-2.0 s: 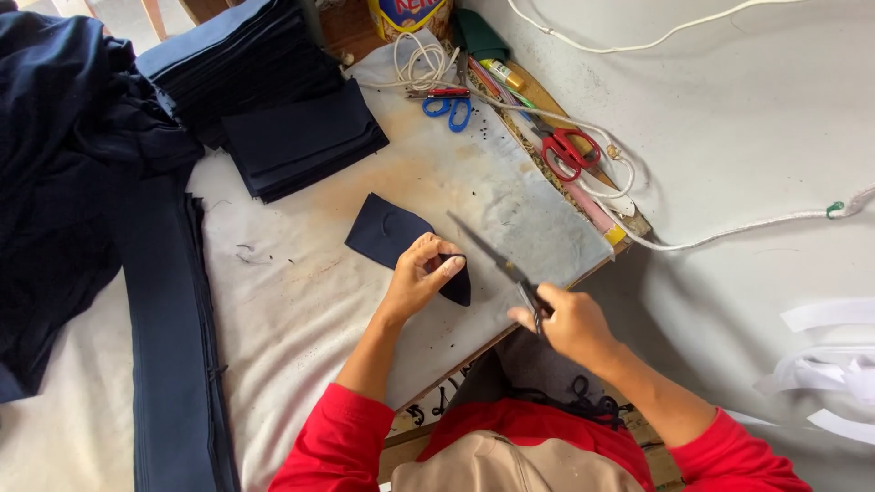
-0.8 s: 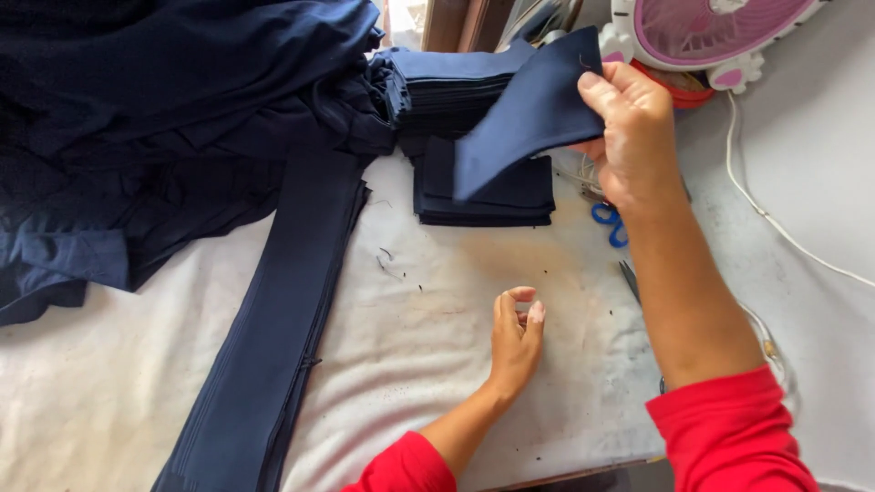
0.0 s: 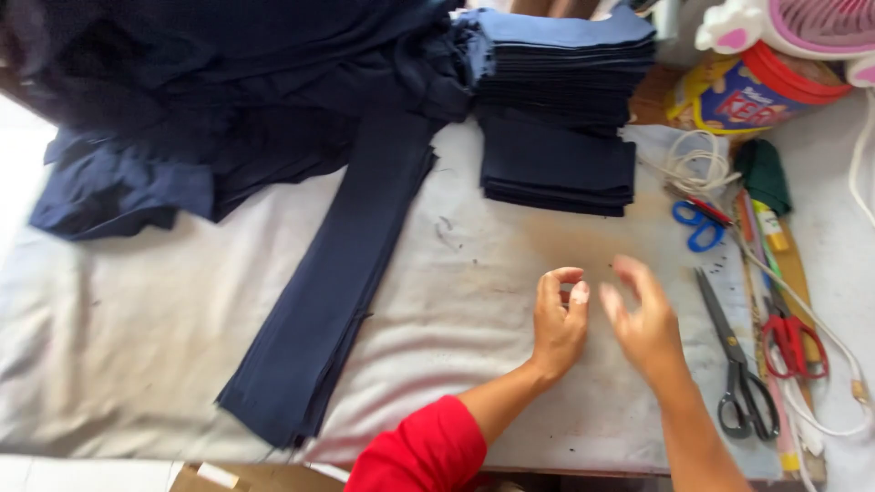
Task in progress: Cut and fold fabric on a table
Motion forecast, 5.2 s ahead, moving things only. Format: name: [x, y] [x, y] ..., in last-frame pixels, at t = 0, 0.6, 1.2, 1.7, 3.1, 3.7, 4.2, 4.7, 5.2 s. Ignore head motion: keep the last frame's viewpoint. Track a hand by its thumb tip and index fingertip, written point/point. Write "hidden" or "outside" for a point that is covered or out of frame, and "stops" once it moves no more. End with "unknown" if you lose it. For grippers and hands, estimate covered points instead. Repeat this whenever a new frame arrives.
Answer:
large black scissors: [736, 358] [736, 358] [736, 358] [736, 358] [736, 358] [798, 392] [831, 448] outside outside
navy fabric strip: [339, 273] [339, 273] [345, 295] outside [558, 285] [591, 324] [615, 277] [623, 271] [623, 303]
left hand: [579, 287]/[580, 275] [407, 324]/[419, 309] [351, 367]/[360, 356] outside [406, 303]/[421, 284] [554, 393]/[528, 363] [584, 277]/[594, 279] [610, 328]/[640, 308] [637, 377]/[628, 346]
right hand: [607, 291]/[616, 264] [586, 384]/[598, 352] [583, 378]/[594, 356] outside [789, 353]/[776, 340] [694, 394]/[709, 374] [702, 425]/[717, 410] outside outside

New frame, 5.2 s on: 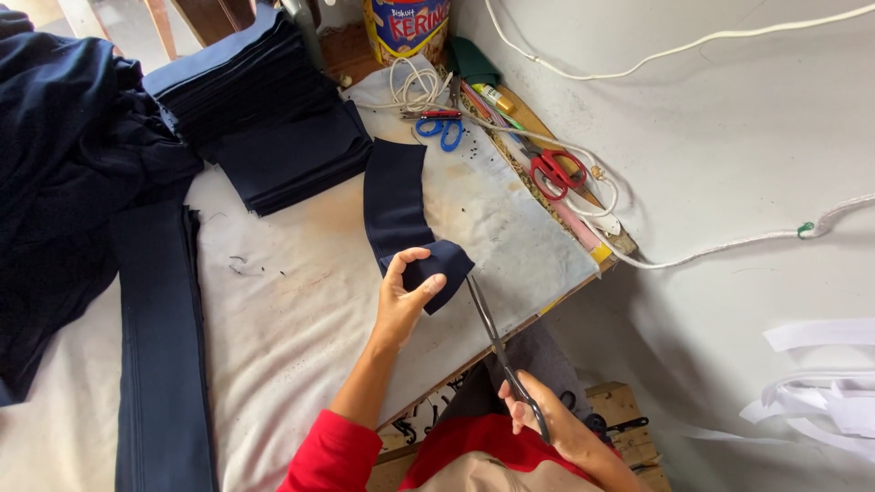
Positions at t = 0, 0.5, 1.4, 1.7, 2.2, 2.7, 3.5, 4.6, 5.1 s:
large black scissors: [502, 353] [505, 359] [508, 347] [509, 346] [507, 351] [503, 336] [502, 345] [501, 340] [499, 330]
navy fabric strip: [403, 230] [407, 235] [407, 242] [408, 242] [408, 243] [410, 244] [410, 247] [412, 244] [425, 240]
left hand: [441, 276]/[429, 258] [444, 289]/[436, 248] [449, 297]/[444, 255] [449, 297]/[444, 256] [451, 294]/[444, 256] [459, 304]/[453, 261] [451, 293]/[451, 264] [455, 292]/[444, 254] [463, 308]/[451, 255]
right hand: [506, 397]/[501, 399] [518, 403]/[508, 406] [523, 395]/[517, 399] [514, 393]/[526, 406] [527, 408]/[546, 409] [512, 383]/[509, 394] [501, 388]/[514, 405] [500, 378]/[517, 401] [506, 367]/[501, 384]

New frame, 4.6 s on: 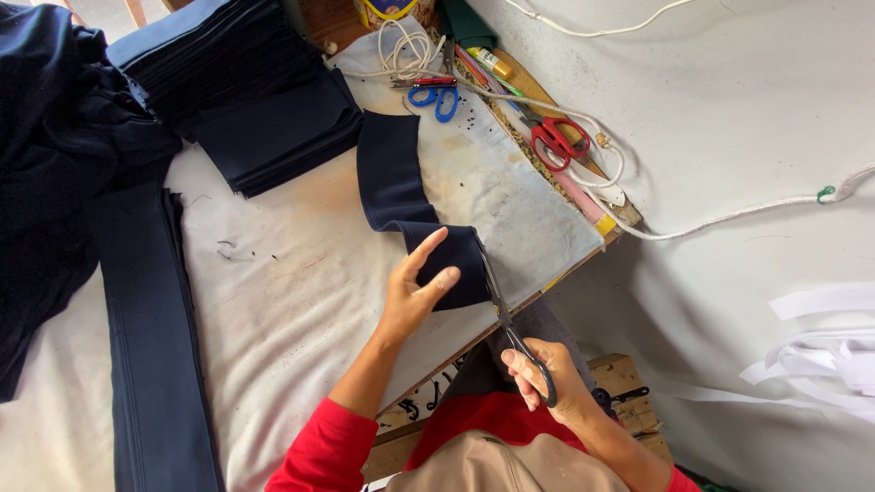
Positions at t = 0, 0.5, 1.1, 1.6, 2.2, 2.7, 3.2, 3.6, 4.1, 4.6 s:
navy fabric strip: [409, 221] [423, 216] [425, 217] [439, 216] [439, 218] [437, 220] [442, 227] [443, 228] [450, 241] [453, 241]
left hand: [456, 270]/[443, 231] [465, 286]/[450, 231] [463, 285]/[449, 230] [464, 289]/[452, 232] [463, 290]/[451, 231] [458, 279]/[450, 234] [463, 286]/[449, 230] [463, 286]/[448, 229] [465, 292]/[452, 231] [466, 292]/[454, 233]
right hand: [505, 356]/[522, 379] [511, 345]/[506, 361] [504, 348]/[515, 369] [511, 341]/[504, 359] [504, 342]/[512, 364] [501, 352]/[508, 366] [505, 334]/[505, 358] [497, 337]/[508, 361] [508, 331]/[498, 353] [503, 328]/[504, 353]

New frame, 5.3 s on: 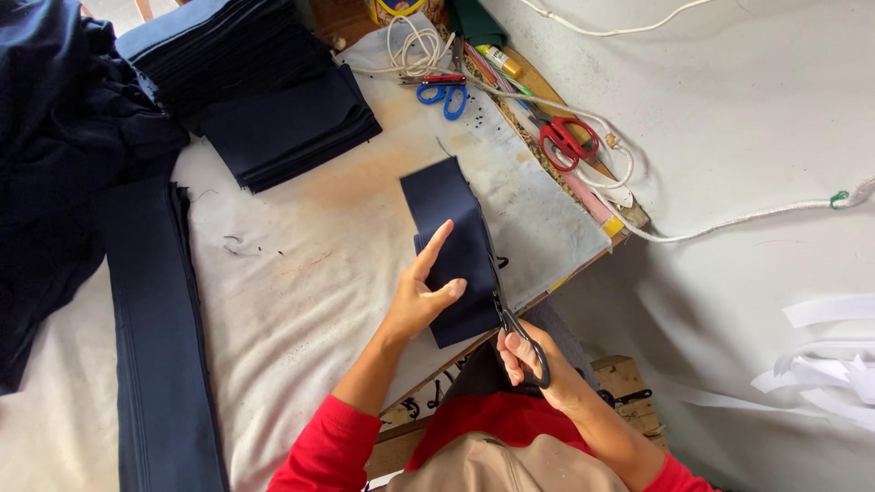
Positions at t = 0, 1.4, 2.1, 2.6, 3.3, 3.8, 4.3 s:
navy fabric strip: [459, 254] [461, 263] [463, 263] [466, 271] [466, 268] [459, 267] [458, 265]

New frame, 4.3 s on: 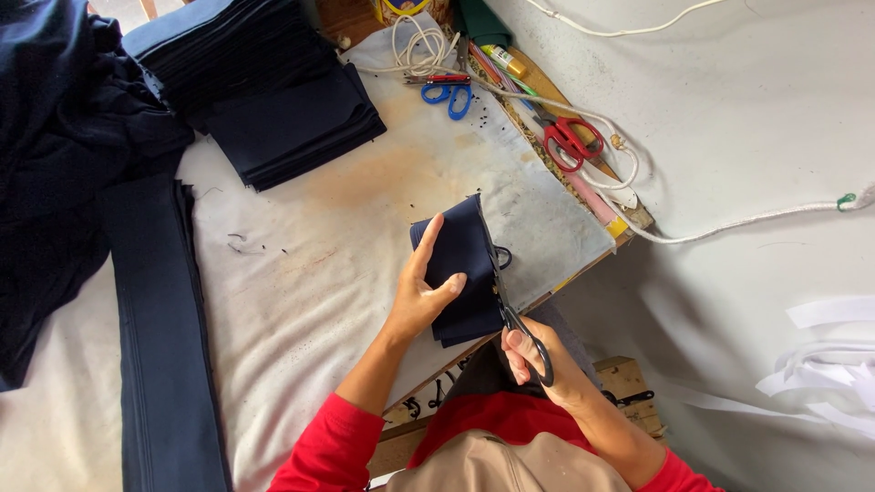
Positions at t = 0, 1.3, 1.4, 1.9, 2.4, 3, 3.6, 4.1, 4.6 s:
large black scissors: [502, 298] [506, 300] [506, 300] [507, 286] [503, 278] [523, 241] [531, 183] stops
navy fabric strip: [462, 265] [466, 266] [466, 266] [472, 270] [468, 269] [456, 264] [397, 263] [385, 255] [426, 269]
thin navy fabric trimming: [506, 257] [506, 257] [506, 257] [506, 257] [506, 257] [506, 257] [470, 248] hidden hidden
left hand: [458, 274]/[441, 218] [464, 280]/[446, 219] [463, 280]/[446, 220] [467, 289]/[458, 227] [464, 287]/[451, 224] [450, 275]/[427, 212] [308, 230]/[287, 199] [293, 225]/[272, 200] [407, 236]/[439, 220]
right hand: [507, 334]/[507, 351] [504, 327]/[505, 350] [500, 328]/[507, 350] [515, 317]/[494, 333] [501, 306]/[501, 335] [514, 275]/[519, 291] [491, 287]/[478, 279] [500, 344]/[493, 296] [463, 269]/[454, 229]

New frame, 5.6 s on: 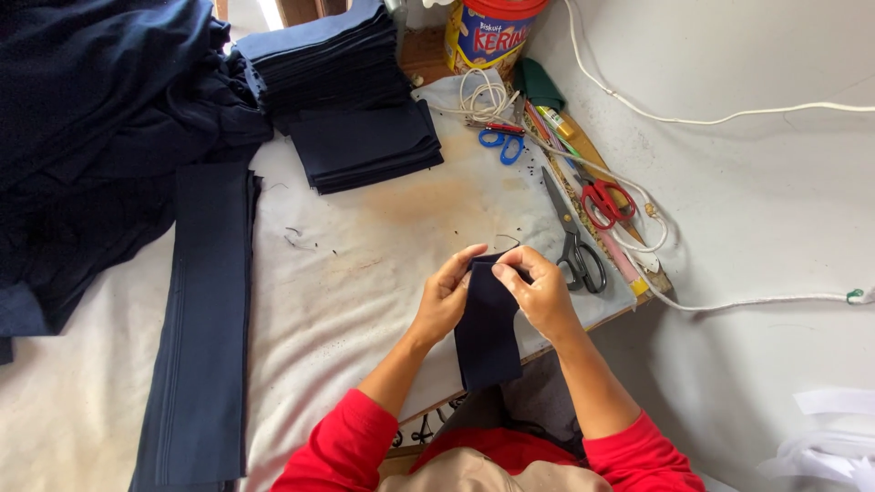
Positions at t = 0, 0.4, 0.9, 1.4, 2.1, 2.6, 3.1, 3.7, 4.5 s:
navy fabric strip: [487, 324] [487, 325] [487, 325] [488, 325] [489, 335] [447, 275] [434, 272] [449, 264] [461, 264]
left hand: [470, 272]/[478, 242] [469, 281]/[486, 257] [474, 272]/[486, 255] [474, 276]/[487, 264] [494, 289]/[495, 279] [404, 228]/[403, 222] [384, 231]/[384, 218] [392, 222]/[393, 205] [499, 306]/[499, 293]
right hand: [494, 266]/[497, 264] [498, 264]/[501, 265] [500, 274]/[504, 270] [518, 275]/[525, 276] [510, 285]/[506, 287] [492, 291]/[490, 274] [487, 302]/[505, 284] [494, 299]/[503, 290] [550, 265]/[571, 249]

